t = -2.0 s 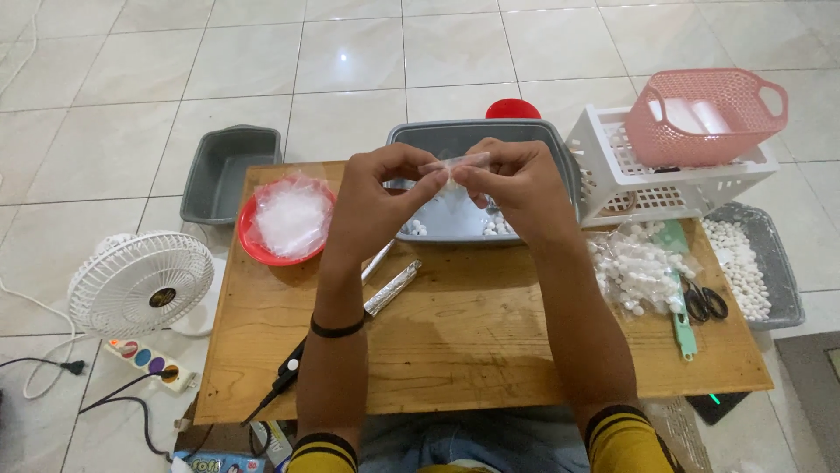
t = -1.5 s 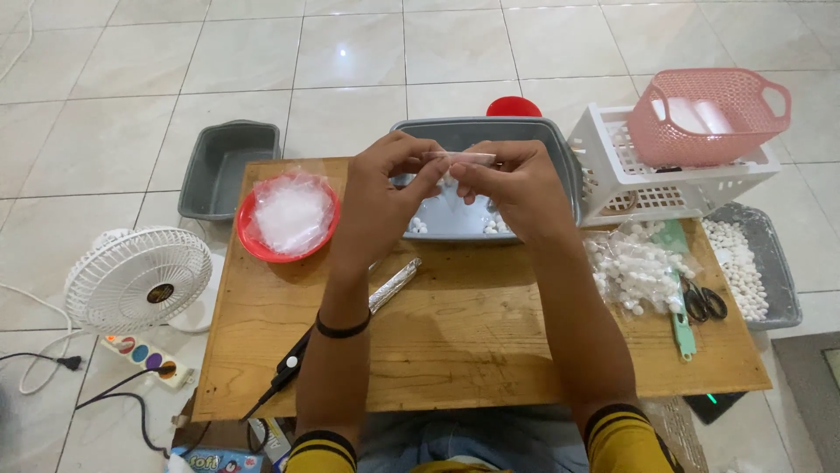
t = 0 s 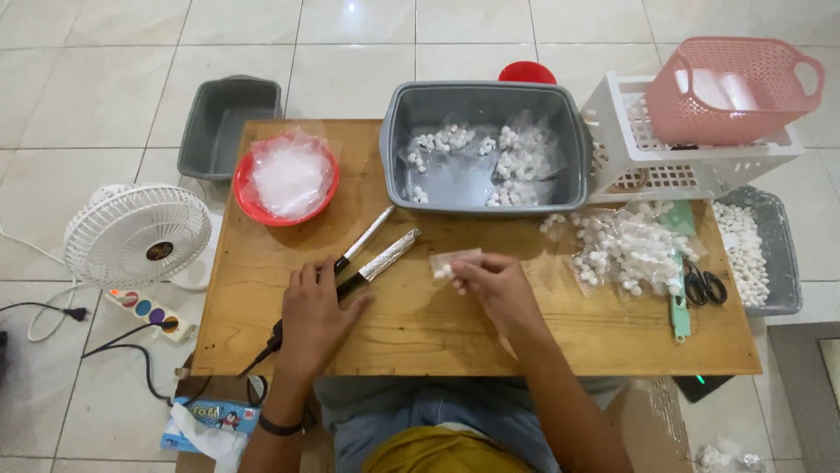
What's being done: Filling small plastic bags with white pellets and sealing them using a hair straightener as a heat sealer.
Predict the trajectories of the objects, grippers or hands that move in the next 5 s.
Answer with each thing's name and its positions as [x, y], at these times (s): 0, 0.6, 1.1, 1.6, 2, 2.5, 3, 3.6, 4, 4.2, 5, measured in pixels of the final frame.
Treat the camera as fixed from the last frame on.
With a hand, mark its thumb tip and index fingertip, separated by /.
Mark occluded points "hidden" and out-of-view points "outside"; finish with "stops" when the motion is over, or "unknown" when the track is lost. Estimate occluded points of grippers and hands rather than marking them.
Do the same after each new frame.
black hair straightener with foil-wrapped plates: [352, 272] [366, 299] [373, 292] [375, 292] [375, 293] [374, 291] [375, 290] [377, 291] [377, 290] [378, 290] [348, 279]
small clear bag of white pellets: [451, 265] [449, 280] [423, 275] [416, 272] [414, 272] [415, 271] [415, 272] [416, 273] [416, 272] [417, 272] [491, 261]
left hand: [371, 288]/[332, 261] [370, 307]/[369, 304] [369, 291]/[383, 307] [374, 293]/[381, 306] [375, 296]/[382, 308] [377, 293]/[380, 323] [378, 295]/[381, 319] [379, 295]/[380, 322] [380, 295]/[380, 320] [381, 296]/[380, 319] [349, 286]/[349, 308]
right hand: [453, 268]/[452, 262] [449, 283]/[447, 272] [424, 278]/[423, 272] [418, 274]/[418, 270] [415, 274]/[415, 270] [414, 273]/[415, 269] [414, 273]/[414, 270] [414, 274]/[415, 271] [414, 274]/[415, 270] [413, 274]/[413, 270] [486, 270]/[487, 254]

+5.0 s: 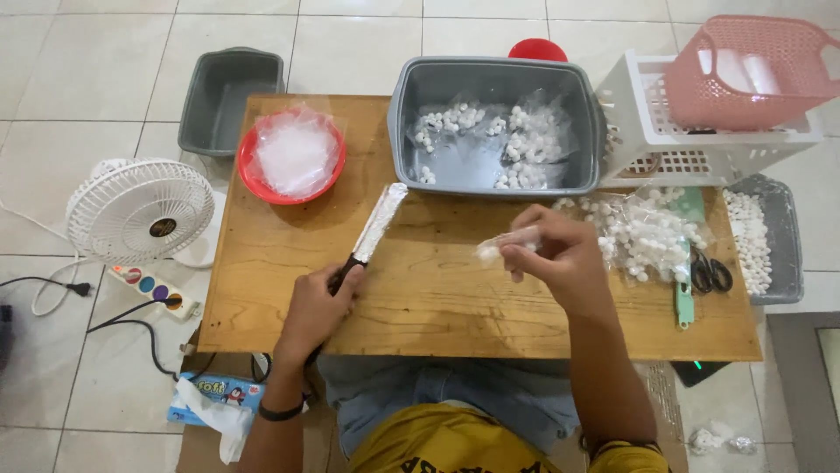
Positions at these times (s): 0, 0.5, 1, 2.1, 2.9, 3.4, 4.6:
black hair straightener with foil-wrapped plates: [357, 260] [372, 278] [359, 272] [350, 267] [368, 272] [364, 260] [360, 253]
small clear bag of white pellets: [504, 246] [459, 243] [492, 241] hidden hidden hidden hidden
small clear bag of white pellets: hidden hidden hidden hidden hidden [498, 111] [473, 201]
left hand: [358, 268]/[357, 289] [371, 277]/[374, 311] [358, 274]/[361, 306] [347, 270]/[357, 299] [378, 290]/[344, 270] [371, 280]/[340, 257] [471, 194]/[467, 186]
right hand: [498, 255]/[501, 238] [463, 247]/[464, 240] [491, 241]/[493, 230] [688, 191]/[699, 198] [485, 130]/[485, 127] [505, 97]/[504, 95] [479, 198]/[477, 189]

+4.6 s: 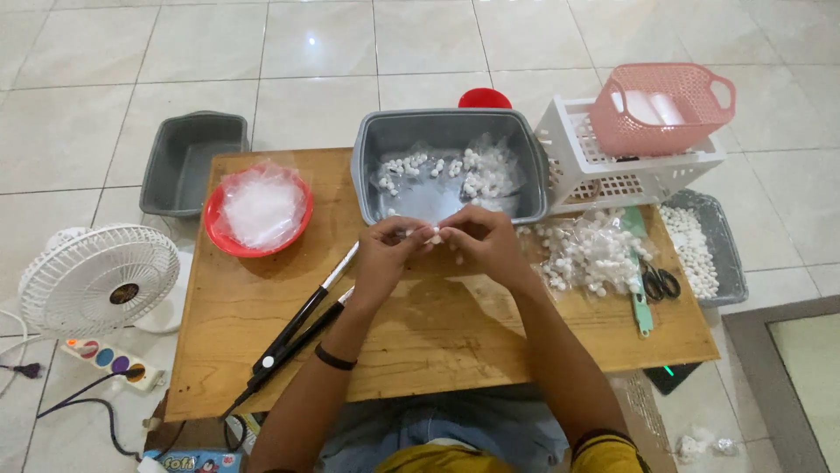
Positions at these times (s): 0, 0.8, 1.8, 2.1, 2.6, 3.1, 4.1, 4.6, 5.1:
left hand: [433, 230]/[428, 223] [443, 237]/[436, 231] [443, 237]/[433, 233] [438, 246]/[427, 231] [427, 234]/[421, 220] [432, 239]/[427, 234] [421, 233]/[422, 218] [407, 224]/[418, 222] [426, 232]/[419, 223]
right hand: [440, 234]/[437, 226] [439, 233]/[438, 233] [454, 229]/[450, 228] [450, 228]/[450, 229] [450, 223]/[452, 222] [439, 235]/[439, 235] [446, 228]/[441, 222] [452, 228]/[442, 231] [443, 233]/[462, 228]

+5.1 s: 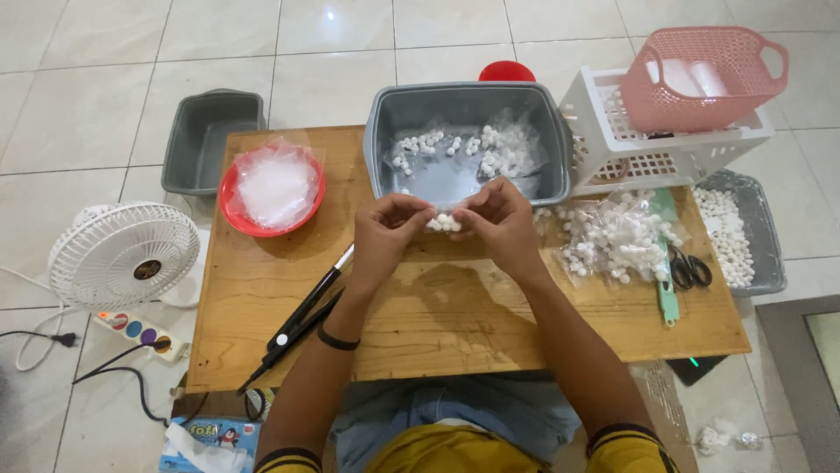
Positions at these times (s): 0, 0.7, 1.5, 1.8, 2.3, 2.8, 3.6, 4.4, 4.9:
small clear bag of white pellets: [444, 221] [444, 224] [445, 224] [446, 224] [443, 222] [434, 230] [422, 234] stops
left hand: [438, 211]/[430, 202] [441, 218]/[434, 205] [445, 222]/[437, 208] [445, 221]/[437, 206] [443, 216]/[433, 201] [439, 218]/[433, 204] [420, 219]/[412, 204] [430, 244]/[417, 230] [413, 243]/[406, 228]
right hand: [455, 212]/[475, 207] [447, 219]/[461, 202] [439, 228]/[443, 225] [435, 225]/[439, 230] [439, 222]/[443, 227] [434, 225]/[432, 224] [429, 233]/[429, 226] [430, 230]/[432, 225] [435, 227]/[435, 224]

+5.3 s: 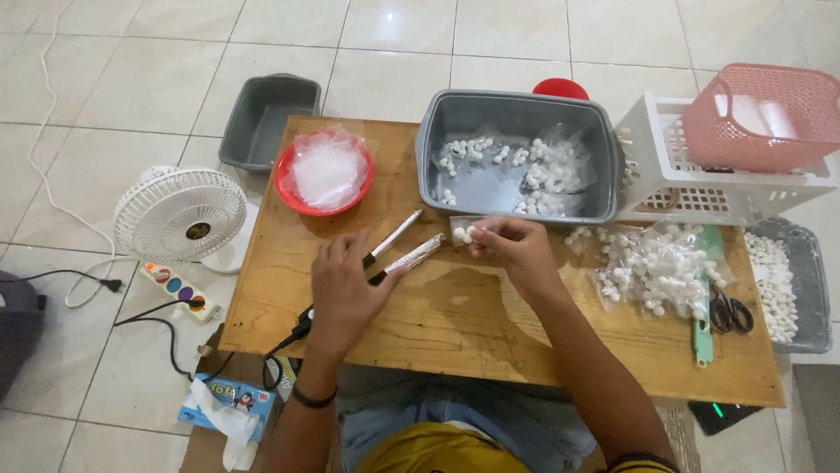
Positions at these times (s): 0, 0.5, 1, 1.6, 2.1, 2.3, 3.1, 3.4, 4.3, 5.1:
black hair straightener with foil-wrapped plates: [377, 265] [366, 271] [380, 284] [387, 287] [389, 293] [390, 293] [391, 292] [390, 293] [376, 283] [355, 259]
small clear bag of white pellets: [465, 233] [447, 253] [432, 268] [430, 272] [429, 276] [429, 276] [431, 277] [429, 278] [440, 265] [669, 240]
left hand: [407, 267]/[367, 233] [377, 287]/[351, 267] [370, 283]/[392, 293] [385, 287]/[395, 294] [391, 295]/[396, 301] [391, 295]/[396, 300] [392, 295]/[397, 301] [392, 297]/[396, 304] [380, 287]/[381, 296] [366, 272]/[346, 271]
right hand: [471, 233]/[475, 230] [452, 256]/[453, 248] [433, 273]/[439, 266] [433, 275]/[439, 271] [431, 276]/[438, 273] [432, 276]/[437, 273] [432, 277]/[436, 274] [432, 277]/[436, 274] [445, 272]/[445, 265] [654, 245]/[674, 240]

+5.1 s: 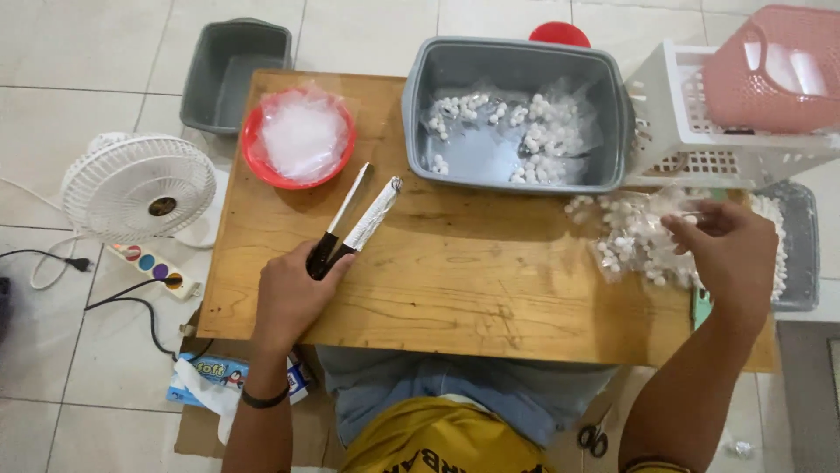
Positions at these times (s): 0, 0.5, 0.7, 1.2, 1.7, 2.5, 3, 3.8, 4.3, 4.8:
small clear bag of white pellets: [682, 213] [720, 240] [735, 251] stops
small clear bag of white pellets: hidden hidden hidden [514, 129] [504, 126] [489, 208] [570, 211] [541, 199] [513, 194] [476, 170]
left hand: [352, 257]/[330, 254] [356, 260]/[325, 241] [359, 257]/[325, 241] [357, 258]/[324, 239] [414, 227]/[391, 195] [483, 205]/[479, 192] [563, 210]/[562, 198] [523, 195]/[518, 190] [488, 187]/[489, 184] [454, 164]/[460, 168]
right hand: [666, 219]/[687, 213] [669, 189]/[700, 195] [572, 142]/[582, 151] [518, 111]/[512, 116] [515, 111]/[514, 117] [501, 196]/[501, 180] [589, 189]/[594, 181] [568, 182]/[570, 178] [535, 165]/[537, 171] [490, 150]/[495, 149]

